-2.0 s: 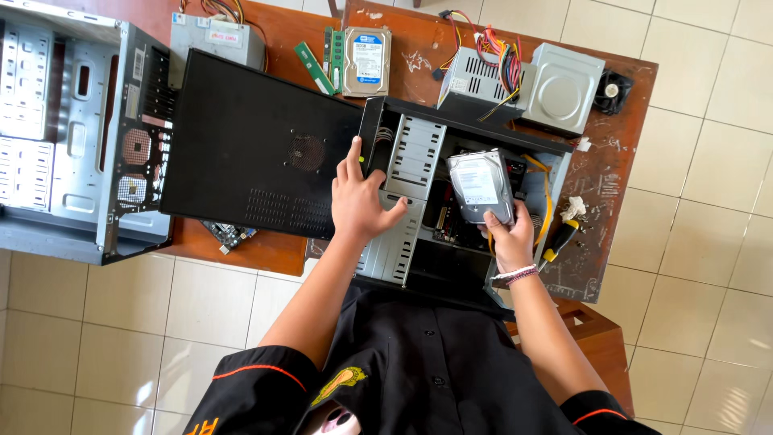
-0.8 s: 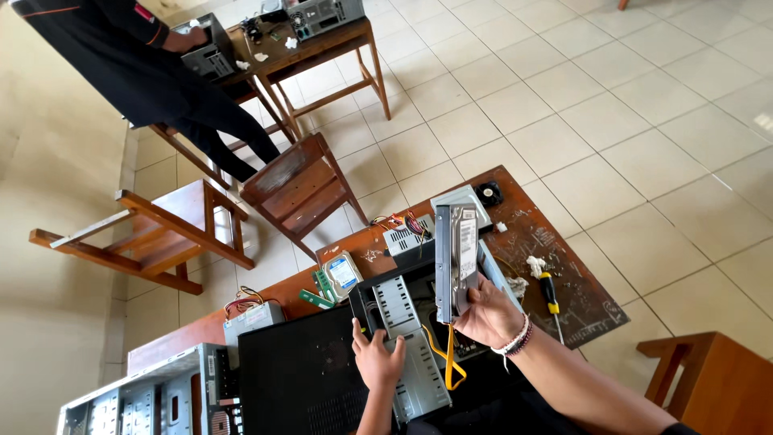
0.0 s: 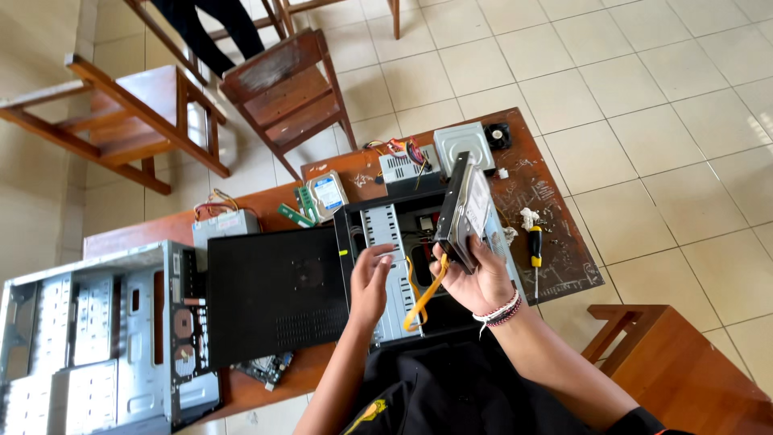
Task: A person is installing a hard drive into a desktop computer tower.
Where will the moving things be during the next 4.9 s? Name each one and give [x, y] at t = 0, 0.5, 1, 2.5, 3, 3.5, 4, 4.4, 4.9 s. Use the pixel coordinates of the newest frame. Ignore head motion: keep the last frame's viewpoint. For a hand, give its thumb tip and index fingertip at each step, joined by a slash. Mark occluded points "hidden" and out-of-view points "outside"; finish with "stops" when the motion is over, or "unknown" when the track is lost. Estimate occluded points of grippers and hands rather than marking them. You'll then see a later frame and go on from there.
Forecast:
silver and black hard drive: [463, 211] [468, 217] [442, 227] [354, 274] [375, 269] [344, 269] [338, 274] [369, 272] [365, 286]
yellow SATA cable: [420, 302] [410, 286] [407, 337] [441, 280] [433, 272] [422, 287] stops
left hand: [388, 257]/[395, 246] [416, 284]/[430, 279] [404, 270]/[405, 259] [329, 316]/[342, 221] [339, 287]/[384, 223] [311, 305]/[337, 213] [307, 307]/[328, 223] [321, 311]/[335, 250] [304, 269]/[332, 268]
right hand: [469, 235]/[455, 235] [465, 240]/[465, 229] [434, 242]/[451, 207] [415, 297]/[429, 263] [421, 269]/[419, 263] [411, 296]/[414, 282] [399, 287]/[405, 290] [418, 281]/[425, 282] [422, 292]/[413, 277]

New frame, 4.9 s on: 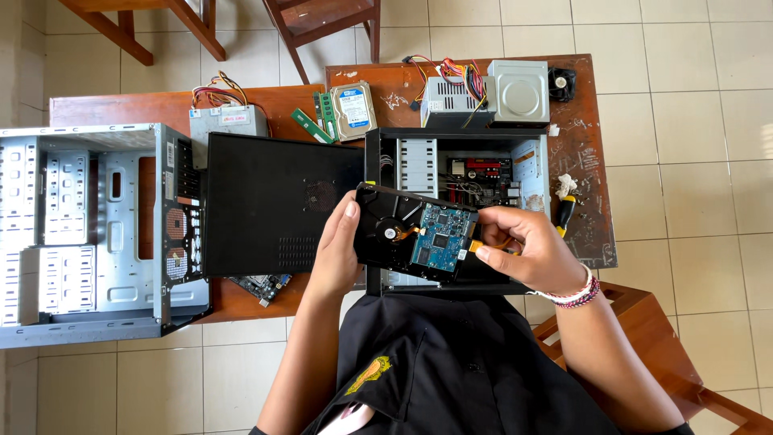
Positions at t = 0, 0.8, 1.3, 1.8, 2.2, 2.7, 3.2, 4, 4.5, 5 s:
silver and black hard drive: [415, 234] [430, 227] [443, 234] [474, 207] [474, 172] [468, 173] [467, 173] [461, 182] stops
yellow SATA cable: [481, 248] [501, 234] [484, 244] [514, 257] [520, 258] [524, 261] [528, 265] [534, 271] [530, 265] [532, 273]
left hand: [350, 201]/[383, 206] [368, 225]/[394, 206] [389, 231]/[411, 222] [418, 228]/[411, 195] [398, 222]/[379, 188] [397, 224]/[381, 190] [397, 222]/[382, 189] [398, 220]/[383, 188] [397, 220]/[383, 188] [403, 222]/[384, 188]
right hand: [479, 253]/[468, 233] [483, 241]/[475, 212] [455, 254]/[460, 224] [489, 216]/[491, 204] [488, 184]/[490, 170] [477, 184]/[479, 169] [477, 180]/[477, 170] [472, 187]/[467, 178] [473, 188]/[470, 175] [462, 187]/[457, 176]

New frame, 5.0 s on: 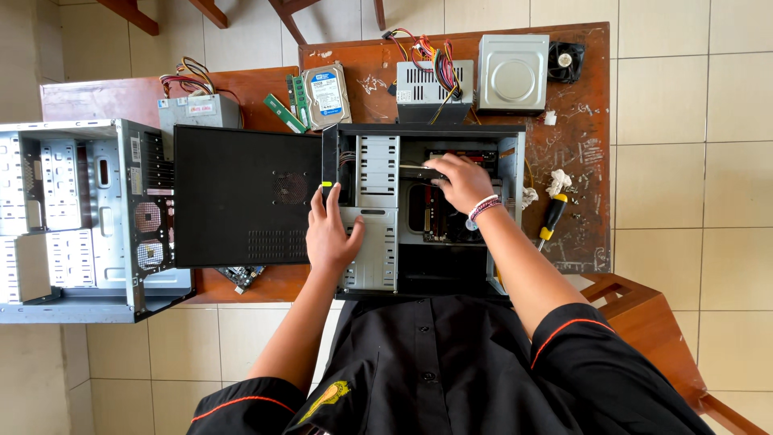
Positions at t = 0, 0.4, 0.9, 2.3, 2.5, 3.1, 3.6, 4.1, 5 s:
silver and black hard drive: [425, 174] [409, 175] [410, 172] [419, 173] [419, 174] [428, 172] [430, 173] [435, 182] [424, 200]
yellow SATA cable: [498, 277] hidden hidden [489, 265] [489, 265] [486, 256] [486, 257] [482, 258] [481, 263]
left hand: [358, 220]/[337, 185] [360, 222]/[335, 186] [358, 220]/[337, 183] [374, 200]/[351, 173] [375, 200]/[351, 174] [374, 201]/[353, 179] [364, 194]/[351, 181] [355, 191]/[352, 184] [358, 188]/[352, 181]
right hand: [431, 181]/[427, 168] [408, 182]/[405, 173] [400, 182]/[394, 173] [415, 182]/[409, 166] [416, 183]/[410, 168] [433, 180]/[424, 164] [439, 181]/[432, 165] [445, 190]/[437, 175] [427, 208]/[424, 195]

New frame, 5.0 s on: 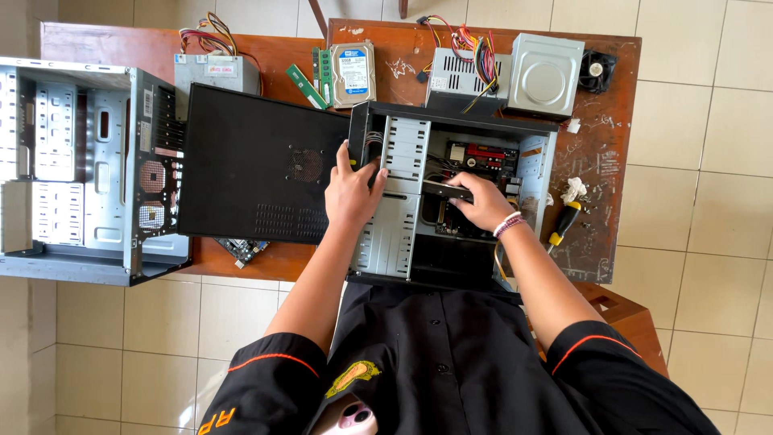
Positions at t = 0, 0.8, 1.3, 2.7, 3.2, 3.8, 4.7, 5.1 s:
left hand: [384, 171]/[377, 164] [384, 171]/[371, 173] [376, 166]/[375, 175] [371, 189]/[375, 173] [374, 183]/[375, 176] [384, 177]/[376, 171] stops
right hand: [449, 200]/[448, 186] [432, 192]/[427, 180] [436, 193]/[430, 181] [439, 195]/[430, 184] [444, 192]/[438, 180] [441, 199]/[438, 179] [460, 192]/[457, 178] [457, 189]/[454, 175]

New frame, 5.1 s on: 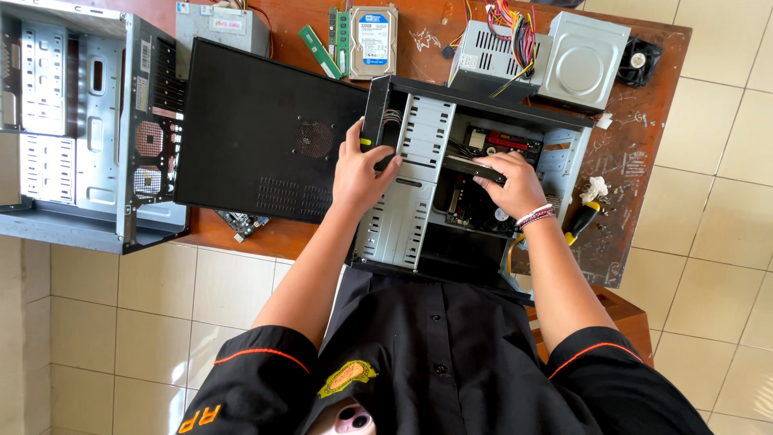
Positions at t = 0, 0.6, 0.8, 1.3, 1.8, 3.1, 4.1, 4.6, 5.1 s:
silver and black hard drive: [473, 169] [476, 171] [474, 170] [480, 172] [499, 149] [497, 175] [496, 152] [480, 152] [477, 155]
left hand: [398, 159]/[393, 152] [397, 159]/[393, 152] [397, 159]/[391, 151] [397, 158]/[391, 151] [396, 156]/[389, 146] [398, 153]/[389, 147] [396, 154]/[389, 142] [404, 170]/[400, 127] [407, 170]/[403, 125]
right hand: [475, 178]/[474, 163] [475, 180]/[474, 164] [474, 180]/[474, 166] [481, 182]/[483, 165] [507, 166]/[518, 149] [514, 192]/[519, 186] [501, 161]/[511, 146] [485, 158]/[490, 143] [478, 164]/[480, 149]

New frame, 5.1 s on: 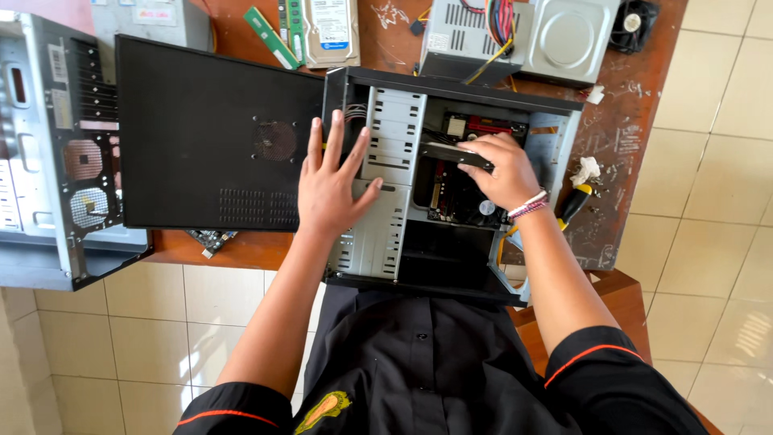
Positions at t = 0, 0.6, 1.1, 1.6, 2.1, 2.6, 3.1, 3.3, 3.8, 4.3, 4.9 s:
left hand: [380, 179]/[369, 130] [381, 182]/[372, 130] [379, 183]/[370, 132] [382, 182]/[368, 129] [389, 185]/[365, 131] [390, 188]/[366, 132] [384, 188]/[364, 135] [388, 192]/[365, 136] [385, 191]/[366, 137] stops

